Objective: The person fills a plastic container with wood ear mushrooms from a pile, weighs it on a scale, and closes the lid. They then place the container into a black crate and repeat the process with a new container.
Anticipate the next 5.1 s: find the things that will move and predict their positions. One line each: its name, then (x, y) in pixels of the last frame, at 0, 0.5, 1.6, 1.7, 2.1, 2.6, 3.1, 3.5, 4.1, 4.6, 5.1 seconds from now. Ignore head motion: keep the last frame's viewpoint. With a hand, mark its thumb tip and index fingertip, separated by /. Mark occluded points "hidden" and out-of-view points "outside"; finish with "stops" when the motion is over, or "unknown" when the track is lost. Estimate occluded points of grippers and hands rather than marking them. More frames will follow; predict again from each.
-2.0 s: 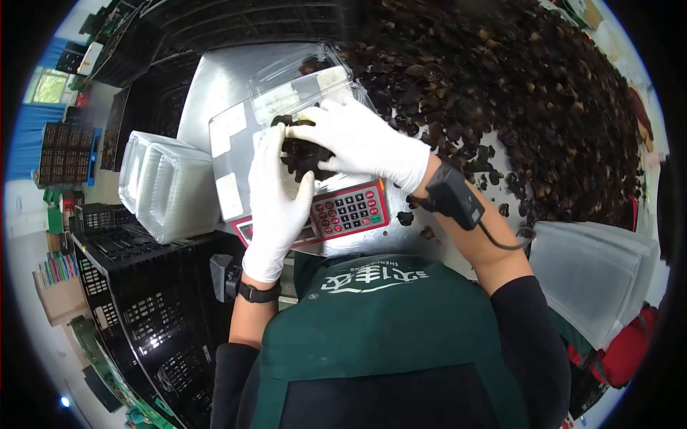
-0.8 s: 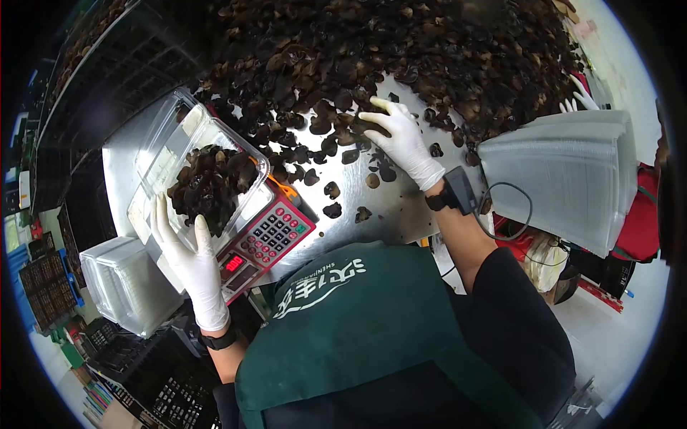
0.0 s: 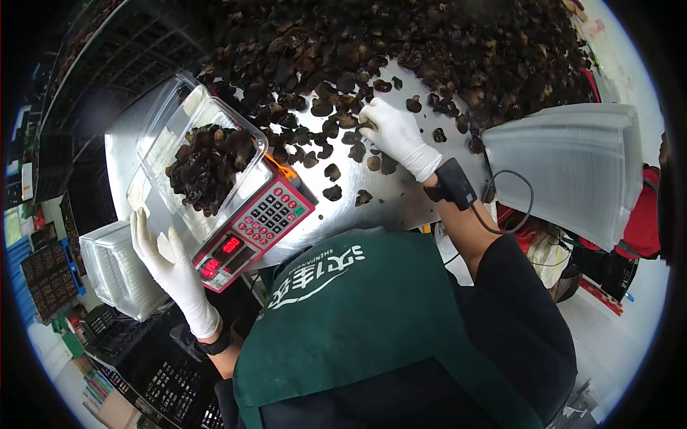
handful of wood ear mushrooms: (364, 121) (350, 139) (188, 181) hidden hidden hidden hidden hidden hidden hidden hidden
wood ear mushroom piece: hidden hidden hidden hidden hidden (347, 88) (323, 128) (348, 104) (353, 87) hidden hidden
left hand: (168, 230)/(139, 212) (172, 236)/(145, 217) (193, 198)/(157, 173) (195, 190)/(154, 166) (220, 171)/(201, 133) (250, 176)/(239, 139) (145, 224)/(120, 202) (130, 252)/(108, 235) (141, 163)/(125, 152) (140, 148)/(118, 146) (137, 153)/(121, 148)
right hand: (365, 129)/(361, 116) (352, 150)/(350, 136) (207, 184)/(163, 165) (202, 178)/(165, 149) (294, 117)/(288, 92) (351, 99)/(342, 84) (331, 137)/(322, 124) (341, 105)/(335, 100) (344, 89)/(339, 82) (189, 129)/(180, 126) (308, 169)/(294, 154)

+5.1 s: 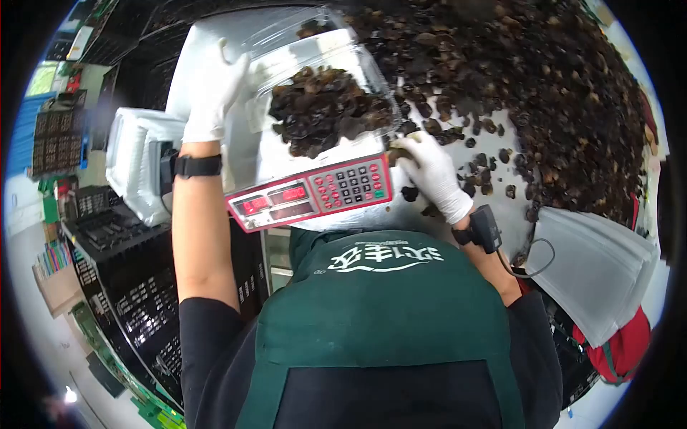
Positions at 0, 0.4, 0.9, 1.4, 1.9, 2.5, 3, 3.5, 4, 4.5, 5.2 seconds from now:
clear plastic clamshell container: (322, 102) (323, 100) (321, 106) (323, 107) (288, 148) (273, 240) (153, 336) (171, 367) (160, 344) hidden hidden
clear plastic clamshell container: (137, 161) (137, 161) (137, 161) (137, 161) (137, 161) (137, 161) (137, 161) (137, 161) (137, 161) (137, 161) (91, 141)
left hand: (239, 55)/(223, 40) (249, 57)/(226, 41) (242, 160)/(258, 126) (271, 170)/(256, 133) (241, 277)/(190, 226) (220, 308)/(194, 247) (141, 381)/(121, 348) (175, 387)/(171, 386) (173, 366)/(165, 354) (153, 224)/(128, 203) (110, 175)/(104, 166)
right hand: (405, 162)/(400, 142) (398, 161)/(395, 154) (424, 111)/(424, 85) (384, 121)/(374, 91) (356, 175)/(333, 106) (301, 254)/(260, 200) (182, 290)/(147, 221) (287, 159)/(268, 138) (383, 138)/(369, 123) (396, 155)/(378, 139) (500, 207)/(506, 190)

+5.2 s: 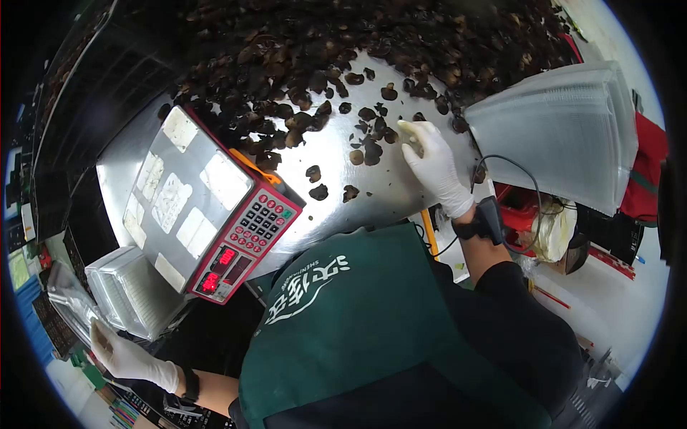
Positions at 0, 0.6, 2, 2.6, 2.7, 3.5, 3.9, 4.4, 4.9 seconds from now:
clear plastic clamshell container: (77, 306) (172, 197) (173, 201) (158, 182) (176, 194) stops
small bunch of wood ear mushrooms: hidden (356, 129) (303, 119) (204, 198) (187, 214) stops
handful of wood ear mushrooms: hidden hidden hidden hidden hidden (241, 125) (294, 114) (317, 83) (187, 157)
left hand: (101, 322)/(93, 318) (207, 241)/(188, 218) (201, 244)/(184, 224) (183, 241)/(146, 228) (184, 243)/(149, 229) (186, 245)/(156, 226) (187, 244)/(160, 225) (185, 247)/(158, 227) (188, 246)/(141, 233)
right hand: (409, 145)/(403, 125) (355, 133)/(348, 124) (300, 123)/(294, 115) (171, 227)/(161, 215) (172, 211)/(154, 199) (246, 138)/(240, 129) (288, 127)/(281, 107) (290, 66)/(293, 64) (154, 163)/(151, 165)

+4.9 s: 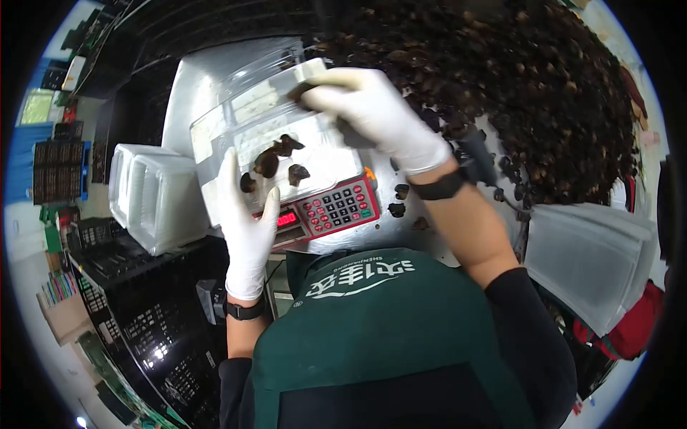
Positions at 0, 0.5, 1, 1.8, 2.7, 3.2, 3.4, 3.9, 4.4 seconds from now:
handful of wood ear mushrooms: (327, 113) (293, 156) (293, 156) (293, 156) hidden hidden hidden hidden hidden
handful of wood ear mushrooms: hidden hidden (425, 114) (428, 133) (257, 170) hidden hidden hidden hidden
handful of wood ear mushrooms: hidden hidden hidden hidden hidden (420, 137) (432, 140) (466, 150) (411, 183)
left hand: (269, 192)/(233, 151) (274, 188)/(246, 147) (273, 187)/(255, 149) (275, 185)/(258, 151) (280, 191)/(240, 152) (281, 194)/(257, 153) stops
right hand: (309, 98)/(296, 96) (374, 130)/(374, 103) (434, 114)/(431, 101) (432, 138)/(424, 122) (267, 181)/(257, 150) (416, 144)/(410, 132) (385, 155)/(379, 137) (471, 125)/(450, 127) (404, 183)/(408, 172)

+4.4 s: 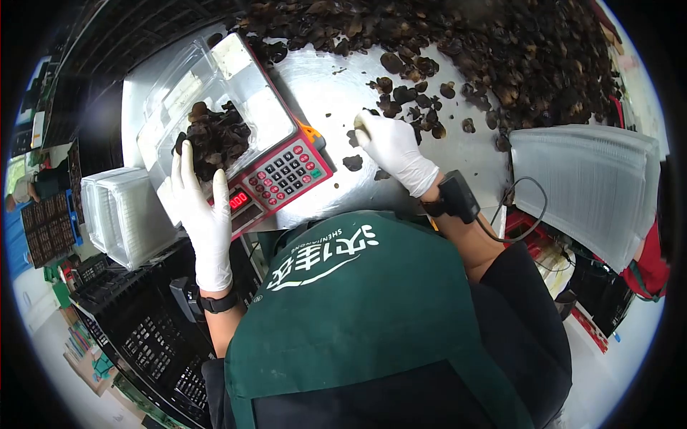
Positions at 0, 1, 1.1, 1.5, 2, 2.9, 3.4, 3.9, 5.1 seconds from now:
handful of wood ear mushrooms: (362, 131) (242, 118) hidden hidden hidden hidden hidden hidden hidden
handful of wood ear mushrooms: hidden hidden hidden hidden (452, 105) (494, 139) (491, 103) (489, 138) (501, 107)
left hand: (218, 172)/(186, 142) (207, 174)/(167, 151) (183, 193)/(154, 159) (210, 171)/(185, 146) stops
right hand: (354, 133)/(356, 120) (246, 126)/(245, 109) (176, 155)/(179, 136) (365, 80)/(360, 67) (446, 112)/(441, 97) (491, 139)/(496, 136) (492, 111)/(500, 92) (493, 135)/(488, 133) (515, 97)/(494, 88)

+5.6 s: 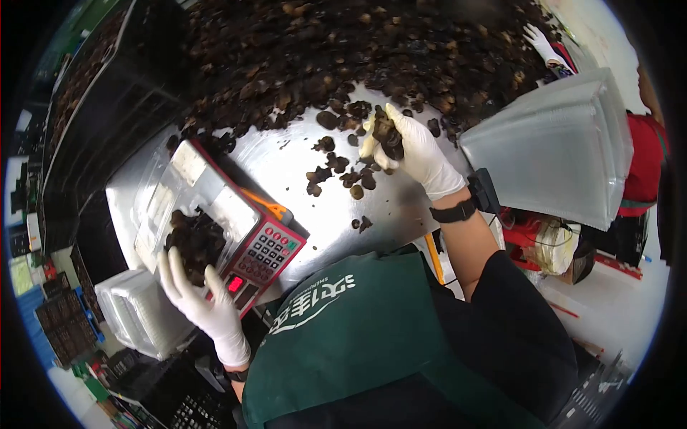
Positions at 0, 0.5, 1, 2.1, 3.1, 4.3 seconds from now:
handful of wood ear mushrooms: (386, 135) (296, 218) (284, 248) hidden hidden hidden
left hand: (202, 269)/(172, 249) (297, 234)/(290, 231) (288, 260)/(285, 265) (195, 256)/(172, 229) unknown
right hand: (393, 104)/(366, 130) (290, 197)/(290, 213) (276, 245)/(283, 243) (240, 112)/(217, 83) (235, 119)/(215, 100) (304, 48)/(306, 46)

